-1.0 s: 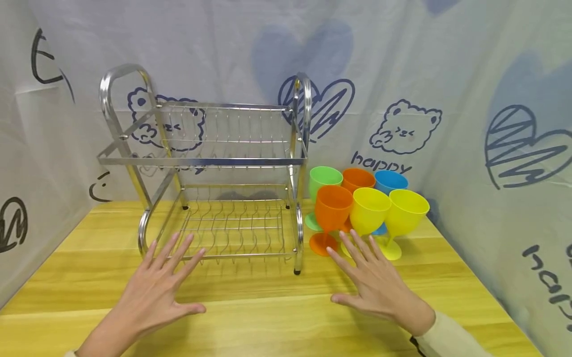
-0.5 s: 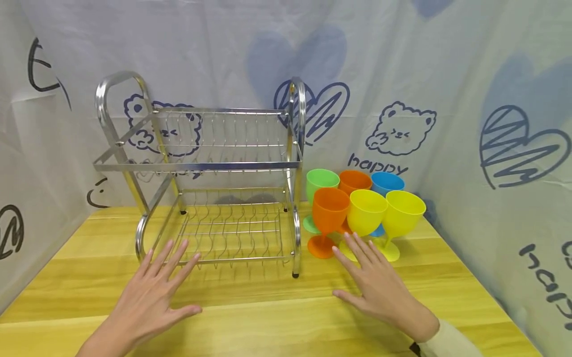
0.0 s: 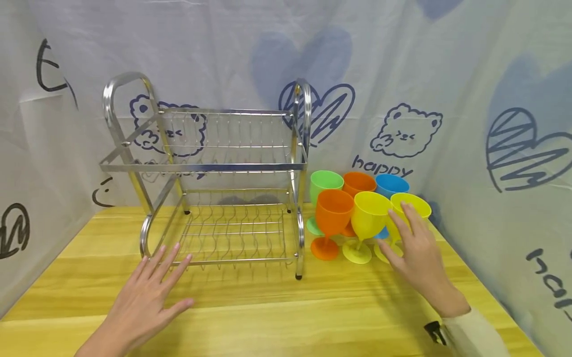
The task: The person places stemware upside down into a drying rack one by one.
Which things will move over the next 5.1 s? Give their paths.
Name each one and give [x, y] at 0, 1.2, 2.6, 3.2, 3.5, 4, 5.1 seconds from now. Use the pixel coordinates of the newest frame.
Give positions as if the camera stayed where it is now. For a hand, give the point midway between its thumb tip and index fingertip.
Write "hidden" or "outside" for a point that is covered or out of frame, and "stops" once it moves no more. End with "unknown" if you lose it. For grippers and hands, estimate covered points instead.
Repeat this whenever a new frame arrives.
yellow plastic goblet: [405, 217] [406, 220] [384, 222] [340, 238] [317, 255] [281, 273] [274, 270]
left hand: [199, 270] [204, 267] [207, 258] [221, 261] [233, 261] [250, 265] [257, 264]
right hand: [377, 223] [407, 213] [381, 218] [338, 234] [313, 250] [279, 268] [273, 264]

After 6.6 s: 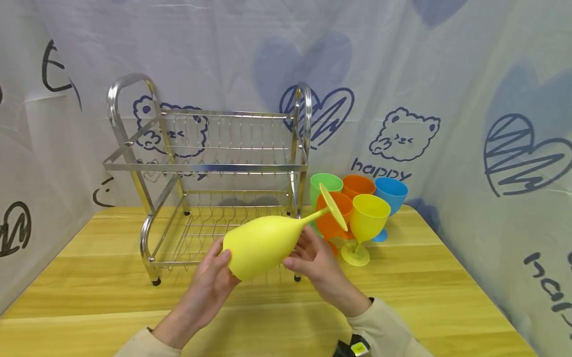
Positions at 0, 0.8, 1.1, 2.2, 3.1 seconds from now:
yellow plastic goblet: [272, 241] [284, 237] [297, 223] [287, 157] [209, 91]
left hand: [238, 238] [222, 235] [174, 223] [119, 144] [128, 146]
right hand: [281, 235] [287, 229] [297, 214] [286, 156] [215, 91]

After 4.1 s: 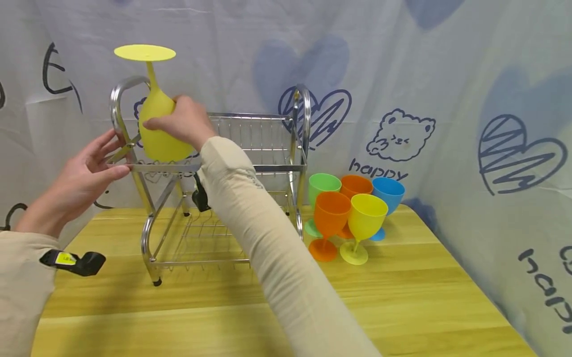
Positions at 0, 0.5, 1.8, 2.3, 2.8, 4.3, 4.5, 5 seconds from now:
yellow plastic goblet: [163, 118] [173, 134] stops
yellow plastic goblet: [365, 220] [365, 220] [365, 220] [365, 220] [365, 220] [368, 220] [372, 221] [379, 215]
left hand: [131, 150] [130, 151] [121, 154] [126, 177] [150, 212] [199, 231] stops
right hand: [162, 122] [172, 137] [235, 97] [329, 143] [360, 179] [367, 214] [372, 214] [373, 208]

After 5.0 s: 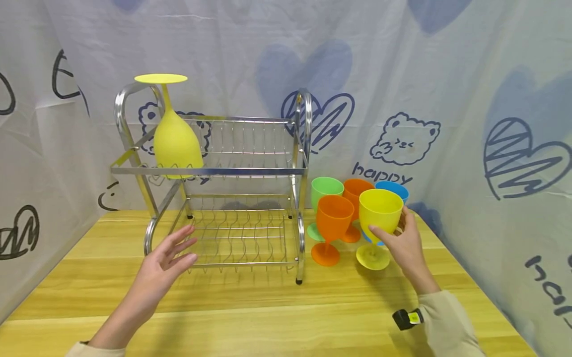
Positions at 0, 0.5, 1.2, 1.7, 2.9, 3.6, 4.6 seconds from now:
yellow plastic goblet: [379, 219] [357, 223] [306, 251] [277, 263] [266, 257] [267, 230] [291, 211]
left hand: [197, 235] [200, 236] [227, 249] [246, 255] [246, 252] [235, 228] [213, 203]
right hand: [376, 212] [355, 216] [300, 244] [273, 260] [264, 257] [290, 228] [299, 206]

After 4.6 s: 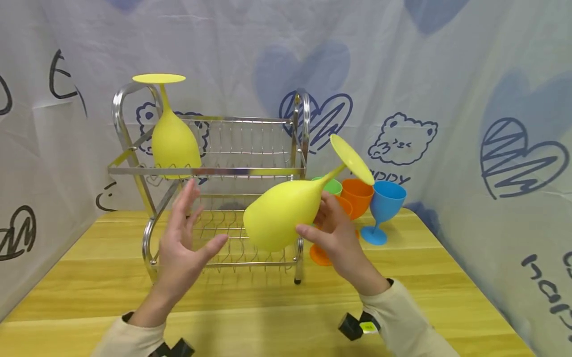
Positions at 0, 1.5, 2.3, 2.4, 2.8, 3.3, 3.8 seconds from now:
yellow plastic goblet: [290, 210] [240, 103] [224, 120] [223, 122] [221, 130] [221, 134] [221, 135]
left hand: [211, 203] [132, 142] unknown
right hand: [297, 206] [245, 105] [228, 122] [227, 124] [225, 130] [222, 137] [228, 118]

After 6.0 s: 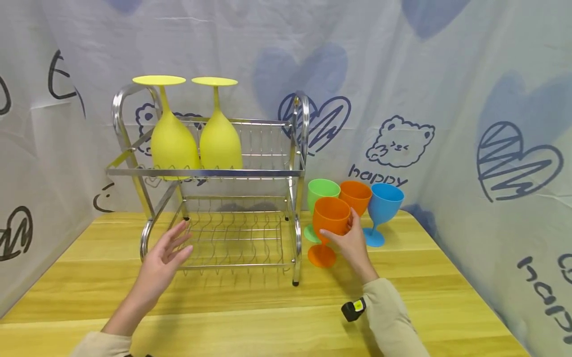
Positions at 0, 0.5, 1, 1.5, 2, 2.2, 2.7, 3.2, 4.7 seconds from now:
orange plastic goblet: [329, 224] [332, 225] [336, 226] [313, 239] [287, 257] [282, 262] [276, 271] [275, 262] [301, 224]
left hand: [193, 230] [203, 237] [213, 241] [225, 243] [245, 249] [254, 253] [266, 264] [256, 256] [227, 239]
right hand: [331, 216] [331, 221] [336, 221] [313, 234] [284, 256] [279, 261] [273, 268] [276, 261] [308, 219]

